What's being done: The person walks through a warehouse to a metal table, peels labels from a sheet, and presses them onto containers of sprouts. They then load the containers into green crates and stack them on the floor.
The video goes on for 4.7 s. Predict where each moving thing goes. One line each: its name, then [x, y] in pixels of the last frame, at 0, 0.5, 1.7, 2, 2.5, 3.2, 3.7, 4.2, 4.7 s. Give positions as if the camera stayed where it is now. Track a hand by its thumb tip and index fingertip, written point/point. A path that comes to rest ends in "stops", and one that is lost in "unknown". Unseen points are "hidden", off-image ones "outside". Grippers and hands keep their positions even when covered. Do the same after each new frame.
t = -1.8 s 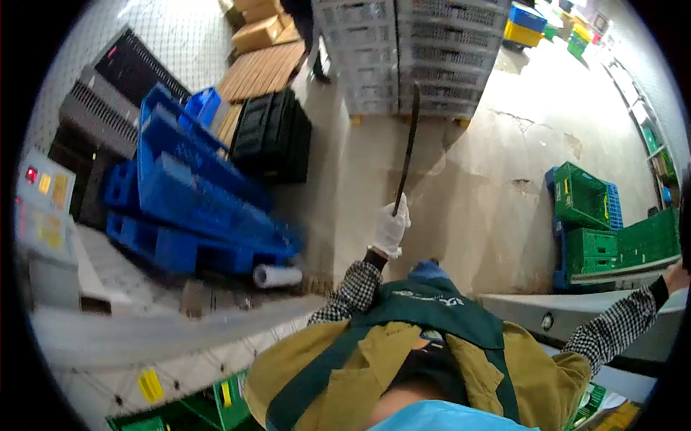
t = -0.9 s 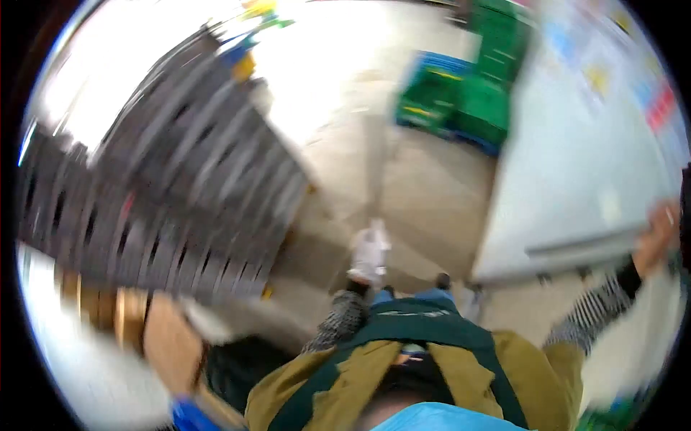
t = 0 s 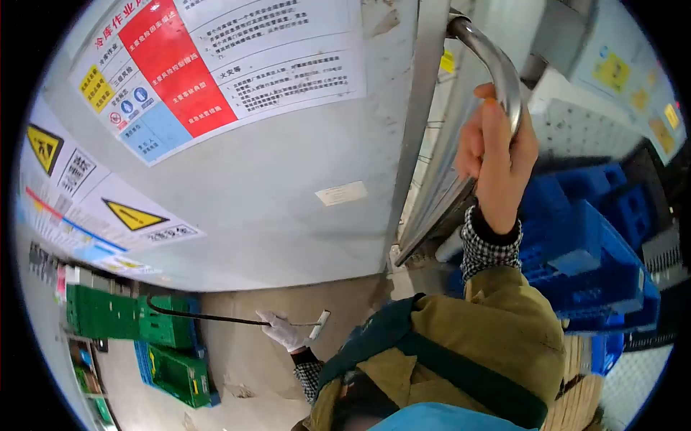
long metal hook rod: [225, 319] [210, 300] [200, 401] outside outside outside outside hidden hidden
grey cold-room door with warning signs: [238, 162] [255, 172] hidden hidden hidden hidden hidden hidden hidden
green plastic crate with yellow handles: [178, 374] [178, 374] [178, 374] [178, 374] [178, 374] [176, 370] [151, 406] outside outside
left hand: [258, 310]/[275, 316] [241, 299]/[261, 310] [218, 410]/[234, 409] outside outside outside outside unknown
right hand: [487, 104]/[476, 100] [593, 153]/[568, 136] [303, 304]/[307, 303] [268, 338]/[271, 335] [180, 358]/[179, 355] [183, 397]/[183, 393] [122, 419]/[125, 418] outside outside

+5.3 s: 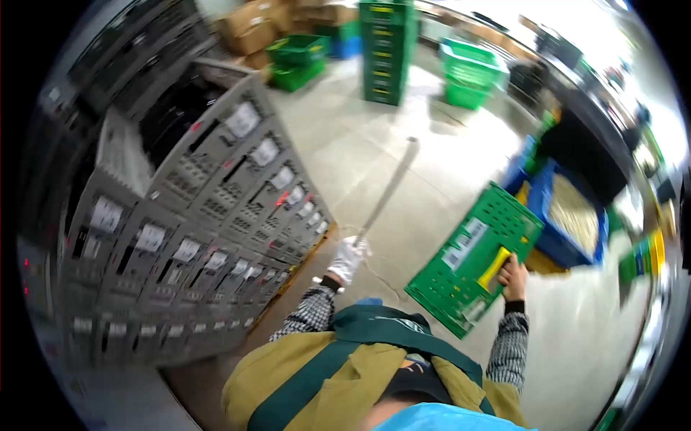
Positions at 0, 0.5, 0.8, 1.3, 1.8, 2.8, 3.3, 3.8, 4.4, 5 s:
long metal hook rod: [380, 205] [406, 161] [377, 170] [381, 104] [377, 128] [465, 135] [523, 157] [530, 160] [533, 181] [521, 156]
green plastic crate with yellow handles: [475, 259] [461, 170] [476, 150] [486, 155] [503, 143] [471, 131] stops
left hand: [366, 234]/[365, 253] [397, 183]/[403, 201] [392, 190]/[388, 193] [386, 106]/[387, 117] [380, 134]/[382, 146] [460, 136]/[458, 146] [517, 153]/[511, 153] [539, 153]/[535, 152] [555, 188]/[543, 185] [543, 207]/[533, 205]
right hand: [514, 256]/[514, 263] [485, 143]/[490, 147] [490, 122]/[493, 127] [515, 106]/[517, 123] [518, 93]/[525, 107] [499, 155]/[499, 153] [542, 146]/[533, 152] [532, 151]/[528, 152] [536, 180]/[537, 178] [539, 163]/[537, 161]

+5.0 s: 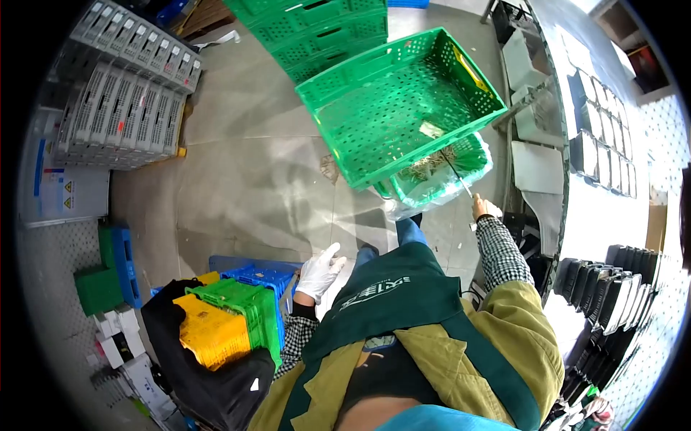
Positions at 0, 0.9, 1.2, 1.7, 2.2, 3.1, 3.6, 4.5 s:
long metal hook rod: [459, 177] hidden hidden hidden hidden [454, 163] stops
green plastic crate with yellow handles: [399, 106] [399, 116] [400, 121] [402, 122] [402, 121] [341, 83] stops
small paper scrap: [431, 129] [429, 131] [429, 130] [416, 129] [414, 137] [366, 170] [468, 260] hidden
left hand: [343, 261]/[337, 247] [361, 174]/[349, 169] [357, 180]/[344, 179] [357, 182]/[346, 181] [361, 179]/[344, 176] [367, 190]/[367, 162] [464, 268]/[469, 257] [489, 202]/[497, 180]
right hand: [477, 206]/[477, 201] [438, 125]/[440, 125] [441, 125]/[443, 126] [422, 125]/[430, 122] [414, 126]/[420, 127] [367, 182]/[373, 160] [478, 266]/[479, 264] [526, 287]/[526, 285]

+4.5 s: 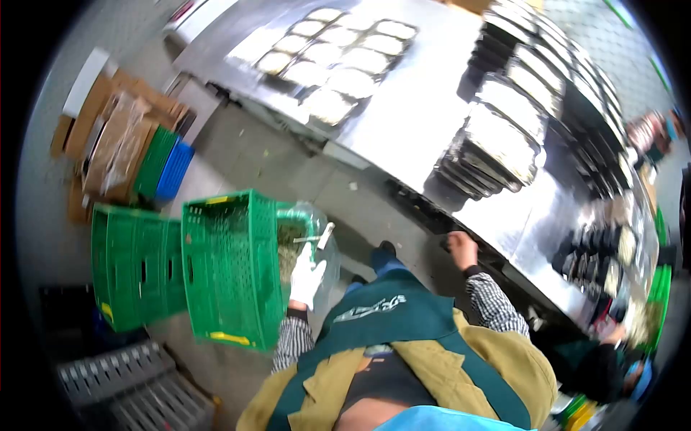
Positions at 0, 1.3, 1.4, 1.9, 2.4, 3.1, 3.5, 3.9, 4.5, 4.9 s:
left hand: [324, 266]/[309, 244] [247, 244]/[227, 247] [239, 236]/[221, 238] [226, 205]/[214, 203] [215, 170]/[204, 172] [227, 88]/[228, 82] [225, 107]/[232, 108] [236, 156]/[251, 157] [297, 255]/[300, 254] [301, 270]/[307, 273]
right hand: [453, 237]/[452, 235] [395, 199]/[404, 205] [366, 184]/[374, 189] [236, 164]/[248, 158] [253, 112]/[265, 110] [279, 66]/[282, 75] [311, 87]/[307, 98] [280, 136]/[287, 145] [384, 220]/[390, 223] [405, 201]/[409, 204]

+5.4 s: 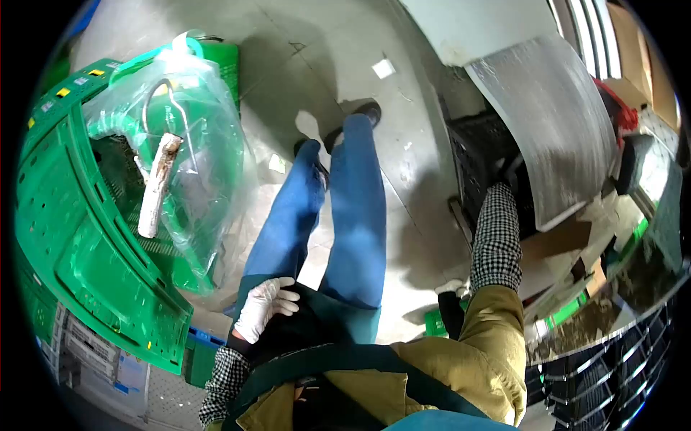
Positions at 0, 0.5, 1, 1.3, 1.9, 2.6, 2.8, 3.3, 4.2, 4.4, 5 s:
strip of white labels: hidden hidden hidden hidden hidden [509, 194] [488, 252] hidden hidden hidden hidden
left hand: [274, 281]/[290, 284] [267, 272]/[284, 277] [268, 275]/[287, 279] [265, 274]/[284, 277] [270, 276]/[287, 279] [274, 279]/[290, 274] [276, 305]/[286, 288] unknown
right hand: [492, 159]/[494, 161] [495, 151]/[498, 155] [490, 138]/[494, 140] [491, 132]/[495, 132] [495, 166]/[497, 166] [518, 188]/[513, 185] [465, 253]/[464, 251] unknown

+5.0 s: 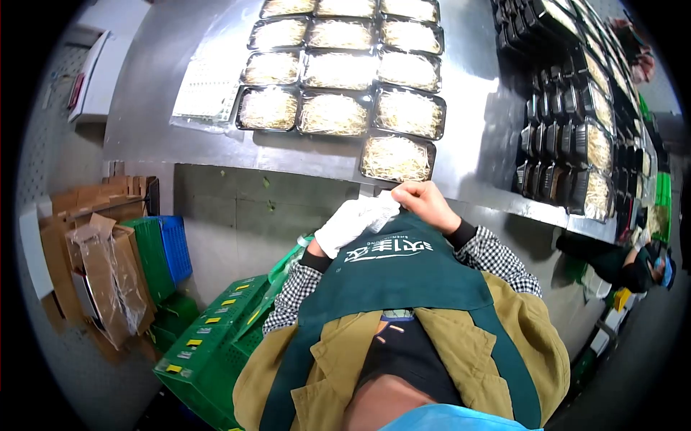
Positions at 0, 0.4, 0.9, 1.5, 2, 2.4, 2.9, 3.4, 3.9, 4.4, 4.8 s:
strip of white labels: [380, 209] [342, 175] [381, 168] [385, 169] [372, 141] [379, 138] [391, 115] [380, 113] [362, 115] [376, 122] [369, 124]
small white label: [390, 196] [386, 145] hidden hidden hidden hidden hidden hidden hidden hidden hidden
small white label: hidden hidden [385, 155] [407, 109] hidden hidden hidden [408, 80] hidden hidden hidden
small white label: hidden hidden hidden hidden [380, 128] [396, 58] [397, 57] [398, 56] hidden hidden hidden
small white label: hidden hidden hidden hidden hidden hidden [394, 70] [402, 31] stops
small white label: hidden hidden hidden hidden hidden hidden hidden hidden [372, 84] outside hidden
left hand: [383, 210]/[391, 207] [337, 171]/[348, 168] [380, 164]/[380, 157] [384, 162]/[388, 159] [366, 139]/[368, 141] [374, 122]/[379, 118] [386, 103]/[389, 103] [369, 96]/[371, 94] [348, 106]/[348, 101] [372, 106]/[366, 103] [363, 111]/[364, 111]
right hand: [398, 192]/[396, 195] [391, 156]/[390, 149] [394, 165]/[396, 157] [409, 106]/[414, 108] [388, 127]/[384, 133] [392, 58]/[405, 55] [403, 67]/[400, 71] [405, 32]/[406, 36] [381, 75]/[376, 84] outside/[408, 1] [403, 8]/[403, 8]

